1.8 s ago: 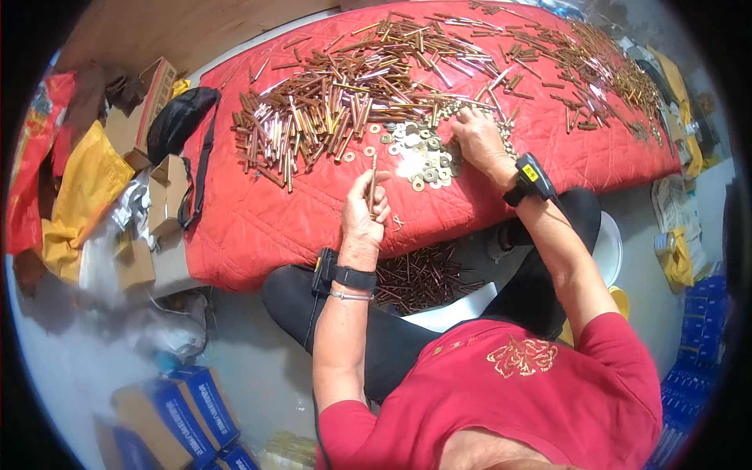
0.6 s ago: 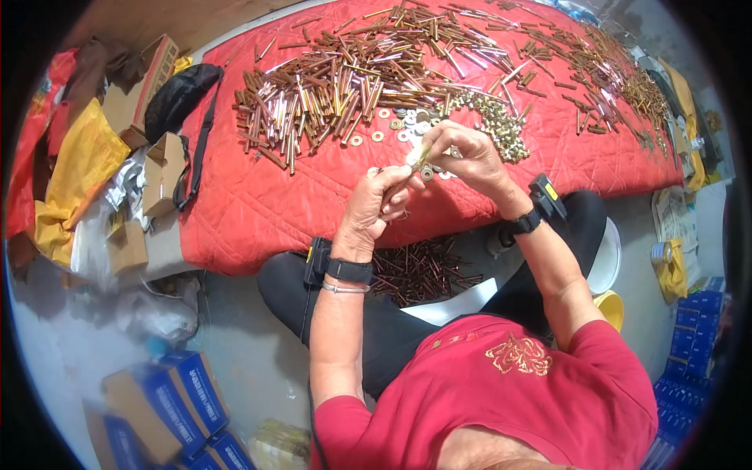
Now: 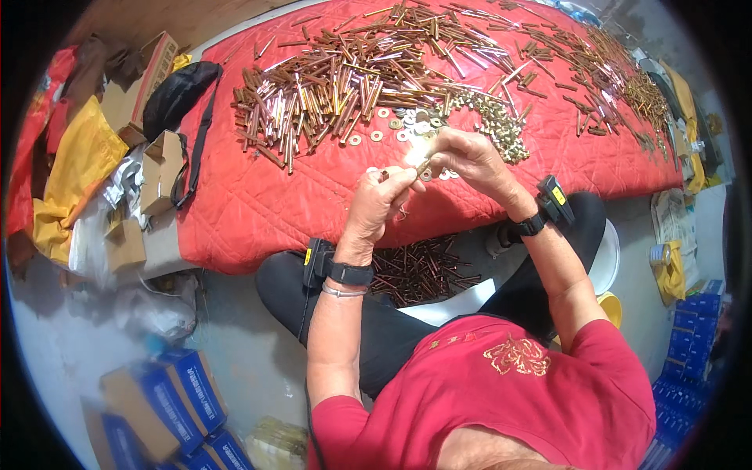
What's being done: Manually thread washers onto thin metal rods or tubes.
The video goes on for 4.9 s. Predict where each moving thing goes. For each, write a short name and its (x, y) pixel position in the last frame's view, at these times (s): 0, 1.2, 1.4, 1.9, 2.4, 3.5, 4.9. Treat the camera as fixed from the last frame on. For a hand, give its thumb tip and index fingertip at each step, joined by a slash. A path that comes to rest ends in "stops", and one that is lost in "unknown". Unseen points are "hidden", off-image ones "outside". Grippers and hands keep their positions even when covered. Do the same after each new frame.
copper-colored metal tube: (383, 175) (382, 173) (383, 171) (381, 171) (383, 174) hidden (343, 158)
left hand: (411, 172)/(420, 190) (407, 170)/(414, 186) (407, 167)/(414, 183) (407, 169)/(415, 185) (407, 171)/(415, 187) (379, 175)/(374, 178) (338, 156)/(337, 150)
right hand: (435, 161)/(433, 155) (425, 144)/(413, 130) (422, 146)/(411, 127) (425, 148)/(416, 125) (425, 151)/(416, 127) (422, 105)/(421, 94) (391, 159)/(391, 158)

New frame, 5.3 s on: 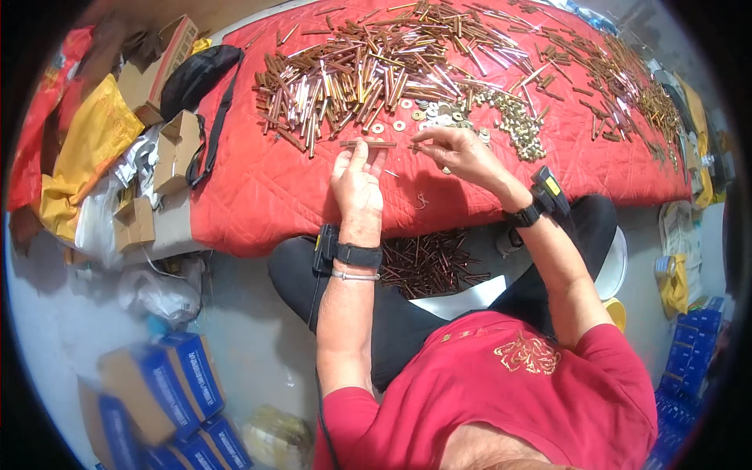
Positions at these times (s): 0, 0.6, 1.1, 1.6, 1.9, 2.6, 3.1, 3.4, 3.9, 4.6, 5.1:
copper-colored metal tube: (368, 145) (414, 154) (395, 163) (405, 162) (411, 161) (430, 159) (432, 175) (443, 165) stops
left hand: (360, 142)/(359, 140) (401, 151)/(402, 149) (380, 144)/(399, 144) (382, 146)/(395, 140) (394, 140)/(406, 134) (420, 156)/(431, 159) (427, 163)/(441, 176) (439, 163)/(447, 172) (437, 160)/(441, 167) stops
right hand: (424, 152)/(417, 145) (433, 124)/(428, 119) (493, 122)/(493, 115) (395, 148)/(396, 139) (394, 143)/(392, 136) (453, 145)/(448, 132) (465, 159)/(463, 154) (463, 153)/(459, 151) (453, 140)/(442, 126) (453, 140)/(447, 114) (456, 141)/(450, 117)

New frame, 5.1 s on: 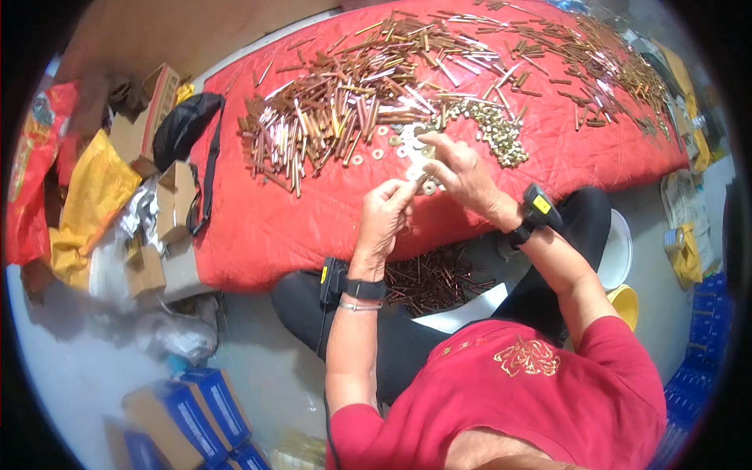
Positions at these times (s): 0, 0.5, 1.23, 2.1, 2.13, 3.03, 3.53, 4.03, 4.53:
bunch of copper-colored tubes: hidden hidden (345, 121) (310, 142) (309, 145) (290, 166) (312, 164) (320, 172) (349, 155)
copper-colored threaded bolt: hidden hidden hidden hidden hidden hidden hidden (364, 163) (377, 175)
flat metal washer: (377, 154) (377, 154) (377, 154) (377, 154) (377, 154) (377, 154) (382, 154) (388, 153) (394, 153)
left hand: (410, 183)/(418, 189) (406, 187)/(414, 193) (366, 142)/(351, 133) (310, 135)/(303, 133) (300, 135)/(296, 133) (265, 162)/(267, 153) (311, 159)/(312, 151) (333, 163)/(335, 157) (363, 165)/(381, 170)
right hand: (429, 164)/(420, 141) (419, 167)/(414, 153) (438, 100)/(436, 96) (437, 69)/(440, 68) (433, 67)/(438, 66) (392, 149)/(388, 147) (388, 148)/(385, 144) (392, 163)/(385, 159) (413, 152)/(401, 147)

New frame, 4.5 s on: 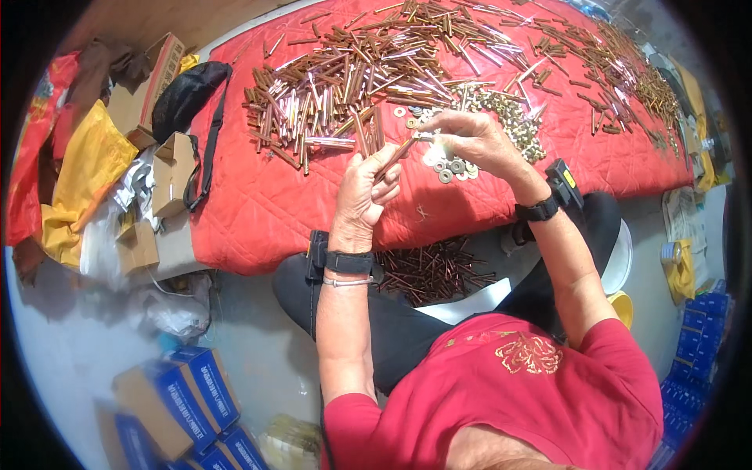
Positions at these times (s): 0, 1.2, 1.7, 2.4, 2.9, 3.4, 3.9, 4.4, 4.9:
bunch of copper-colored tubes: (369, 133) (355, 138) (379, 148) (342, 146) (374, 147) (399, 147) (420, 148) (407, 143) (406, 143)
copper-colored threaded bolt: (397, 156) hidden hidden (365, 157) (397, 168) (418, 175) (437, 172) (429, 166) (429, 163)
left hand: (382, 145)/(401, 152) (370, 135)/(380, 133) (387, 147)/(386, 144) (356, 145)/(368, 144) (387, 152)/(408, 156) (413, 159)/(429, 170) (437, 164)/(439, 176) (427, 159)/(432, 168) (424, 158)/(432, 167)
right hand: (437, 136)/(425, 130) (398, 130)/(394, 121) (401, 162)/(406, 153) (428, 149)/(429, 138) (487, 125)/(487, 122) (443, 148)/(442, 144) (450, 144)/(432, 129) (447, 140)/(444, 150) (442, 138)/(431, 114)

